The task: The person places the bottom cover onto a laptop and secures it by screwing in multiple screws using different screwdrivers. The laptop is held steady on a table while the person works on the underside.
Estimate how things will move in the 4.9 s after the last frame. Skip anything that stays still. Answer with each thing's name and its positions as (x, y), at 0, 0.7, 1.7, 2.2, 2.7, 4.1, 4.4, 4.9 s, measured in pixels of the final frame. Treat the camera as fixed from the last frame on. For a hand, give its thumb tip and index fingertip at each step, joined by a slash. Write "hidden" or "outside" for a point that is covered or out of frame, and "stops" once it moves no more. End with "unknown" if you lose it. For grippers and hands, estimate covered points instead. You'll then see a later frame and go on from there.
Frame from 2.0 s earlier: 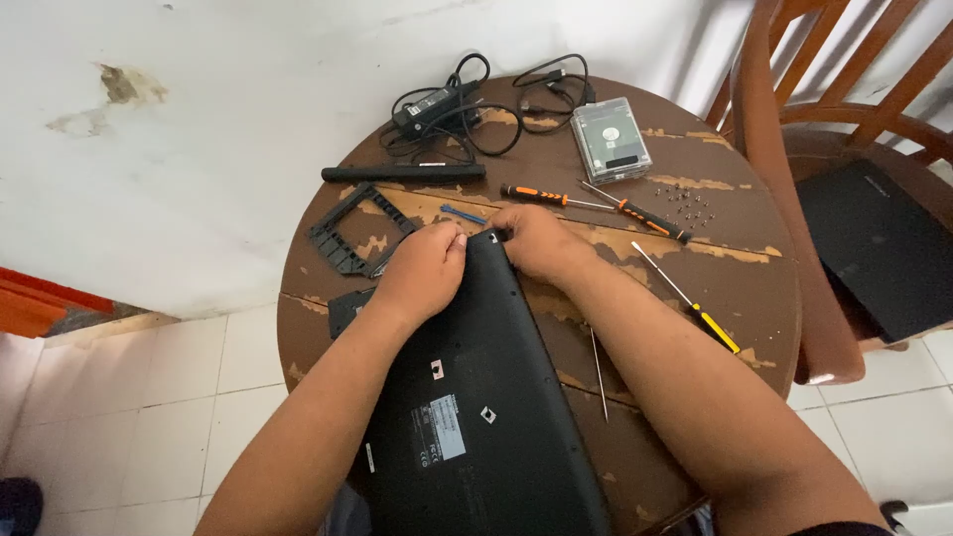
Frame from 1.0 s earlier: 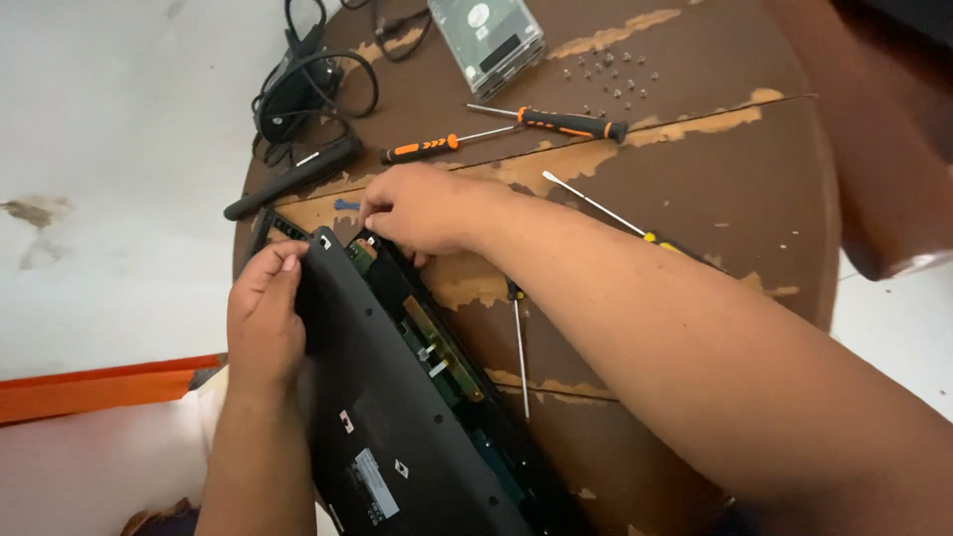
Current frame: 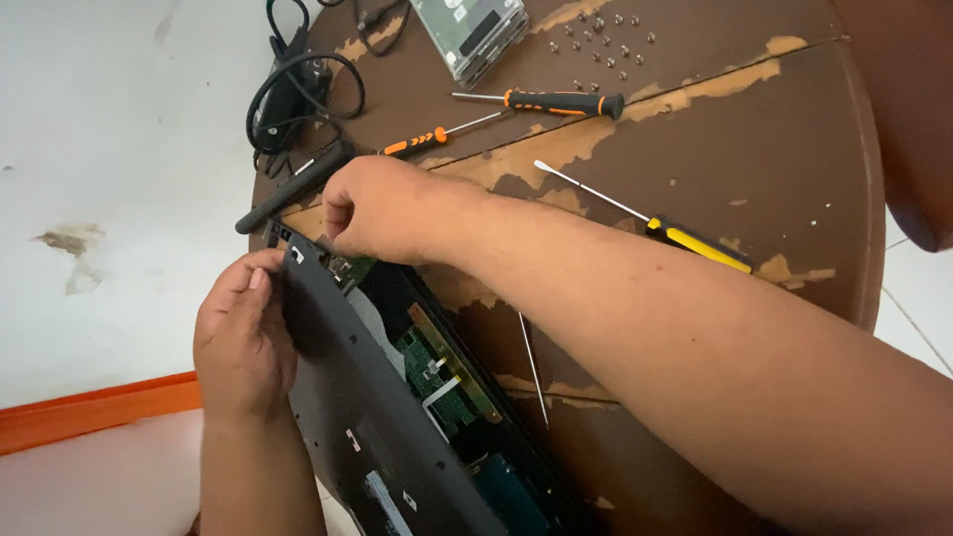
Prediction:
black laptop bottom cover: (375, 420) (385, 415) (413, 409) (410, 413) (404, 416) (354, 442) stops
left hand: (263, 273)/(282, 259) (274, 266)/(295, 250) (316, 251)/(337, 242) (311, 261)/(331, 246) (292, 278)/(314, 250) (223, 316)/(261, 286) stops
right hand: (349, 242)/(341, 251) (340, 245)/(358, 256) (410, 220)/(399, 231) (374, 221)/(369, 235) (364, 212)/(356, 234) (358, 253)/(320, 292) (359, 312)/(321, 283) (362, 351)/(305, 272)

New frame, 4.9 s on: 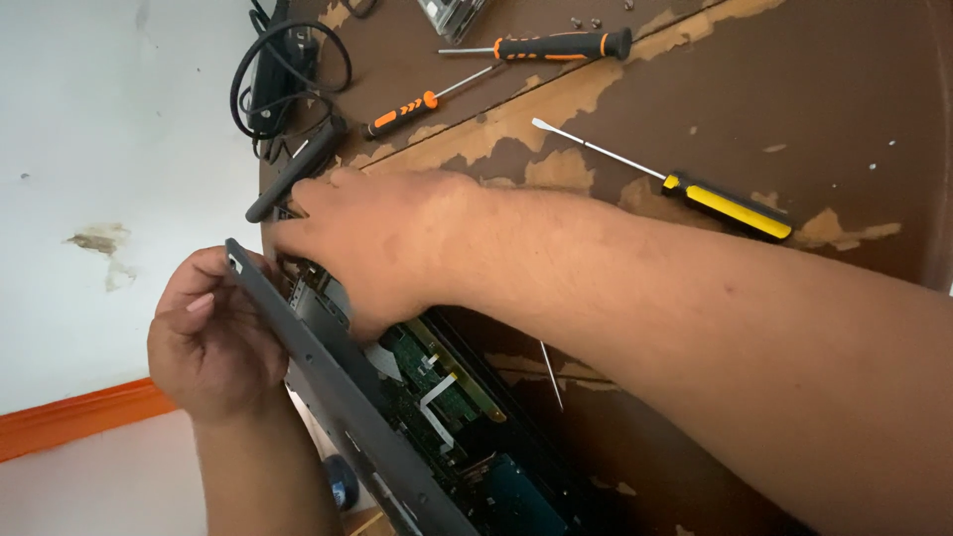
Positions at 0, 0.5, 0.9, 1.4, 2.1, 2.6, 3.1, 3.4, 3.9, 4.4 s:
black laptop bottom cover: (357, 424) (360, 423) (362, 419) (361, 418) (378, 424) (433, 411) (445, 409) (445, 405) (445, 408) (438, 402)
left hand: (204, 306)/(248, 273) (206, 300)/(250, 267) (209, 296)/(251, 267) (205, 297)/(250, 265) (232, 276)/(267, 251) (353, 250)/(343, 234) (371, 246)/(355, 219) (371, 245)/(352, 215) (366, 245)/(343, 209) (330, 224)/(357, 228)
right hand: (350, 341)/(288, 260) (357, 336)/(307, 262) (391, 331)/(311, 260) (392, 296)/(310, 243) (337, 248)/(337, 226) (358, 207)/(380, 213) (378, 214)/(364, 207) (375, 205)/(368, 203) (362, 199)/(358, 209) (356, 194)/(359, 203)

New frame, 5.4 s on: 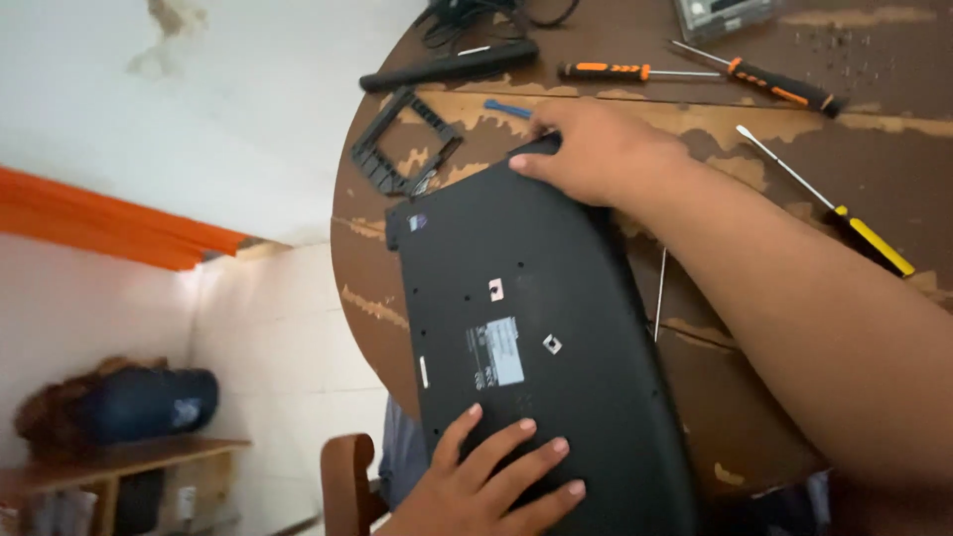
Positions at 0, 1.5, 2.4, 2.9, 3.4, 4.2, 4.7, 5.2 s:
black laptop bottom cover: (529, 357) (443, 364) (443, 377) (435, 380) (429, 380) (371, 443) stops
black laptop body: (536, 363) (425, 382) (431, 408) (415, 408) (409, 405) (309, 527) stops
left hand: (558, 517)/(580, 480) (378, 501)/(361, 437) (321, 390)/(319, 337) (366, 485)/(328, 414) (379, 477)/(357, 438) (244, 505)/(228, 446) (235, 508)/(234, 435) (248, 509)/(231, 445)
right hand: (514, 160)/(535, 146) (601, 281)/(605, 241) (601, 502)/(651, 463) (618, 523)/(602, 429) (605, 516)/(577, 466) outside/(571, 509) outside/(554, 481) (563, 531)/(548, 483)

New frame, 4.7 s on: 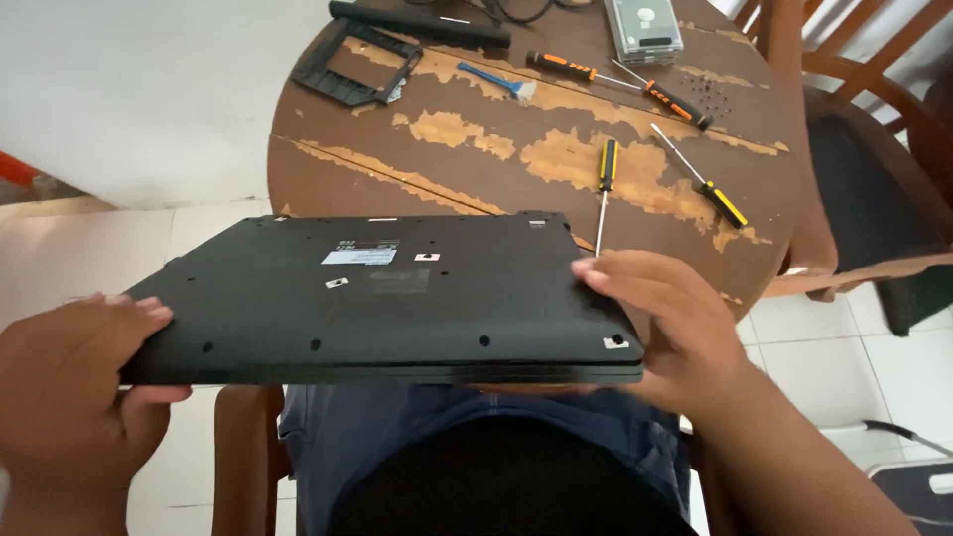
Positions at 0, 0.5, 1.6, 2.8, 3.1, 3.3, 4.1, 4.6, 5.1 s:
black laptop bottom cover: (395, 286) (392, 293) (312, 354) (370, 327) (388, 331) (400, 323) (400, 295) (420, 292) (524, 274)
black laptop body: (395, 299) (390, 308) (399, 342) (381, 334) (388, 338) (403, 328) (406, 301) (408, 303) (452, 301)
left hand: (174, 386)/(161, 314) (186, 394)/(157, 325) (72, 479)/(104, 383) (411, 397)/(424, 377) (433, 443)/(442, 397) (441, 407)/(447, 403) (450, 388)/(469, 360) (516, 422)/(521, 350) (611, 410)/(595, 321)
right hand: (590, 380)/(592, 283) (586, 335)/(581, 292) unknown

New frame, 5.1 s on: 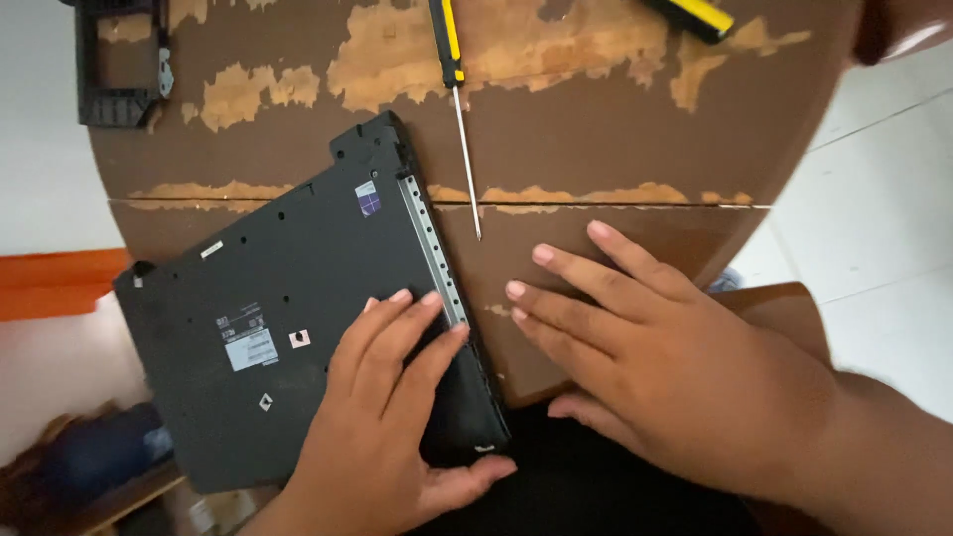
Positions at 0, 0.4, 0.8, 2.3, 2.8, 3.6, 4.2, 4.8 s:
black laptop bottom cover: (305, 331) (340, 315) (334, 316) (333, 316) (323, 328) (315, 336) stops
left hand: (513, 462)/(463, 334) (527, 452)/(480, 348) (528, 470)/(474, 345) (515, 490)/(460, 364) (511, 494)/(459, 367) (508, 494)/(458, 368) (508, 507)/(448, 377) (510, 500)/(451, 373)
right hand: (546, 411)/(513, 313) (569, 408)/(527, 320) (556, 417)/(514, 321) (525, 460)/(482, 361) (509, 437)/(487, 363) (493, 455)/(492, 355) (494, 457)/(468, 365) (501, 464)/(473, 365)

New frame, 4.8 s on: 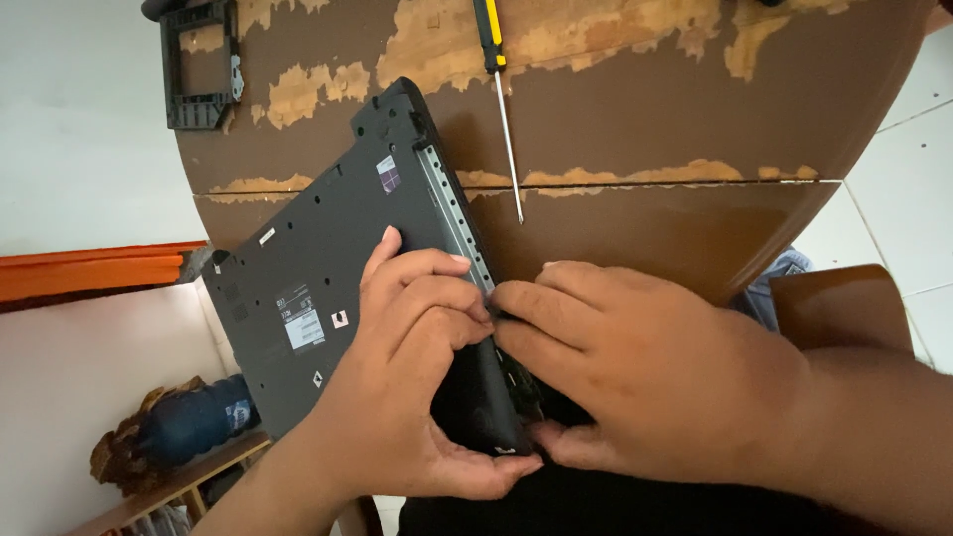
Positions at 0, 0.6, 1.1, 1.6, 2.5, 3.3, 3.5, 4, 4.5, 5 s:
black laptop bottom cover: (354, 301) (355, 297) (362, 296) (373, 292) (371, 299) (395, 283) (392, 286) (379, 300) (354, 307) (318, 333)
black laptop body: (369, 308) (369, 308) (369, 308) (369, 308) (369, 308) (369, 308) (369, 308) (369, 308) (371, 305) (349, 322)
left hand: (540, 464)/(485, 340) (541, 466)/(477, 341) (546, 462)/(484, 340) (555, 452)/(499, 335) (552, 458)/(493, 339) (567, 440)/(522, 325) (570, 434)/(523, 322) (565, 408)/(482, 296) (493, 418)/(460, 338) (415, 439)/(421, 399)
right hand: (534, 433)/(508, 337) (531, 434)/(498, 335) (536, 425)/(501, 336) (547, 428)/(512, 322) (541, 424)/(521, 348) (613, 359)/(580, 252) (610, 353)/(574, 262) (605, 383)/(560, 328) (557, 431)/(518, 365) (518, 443)/(485, 398)

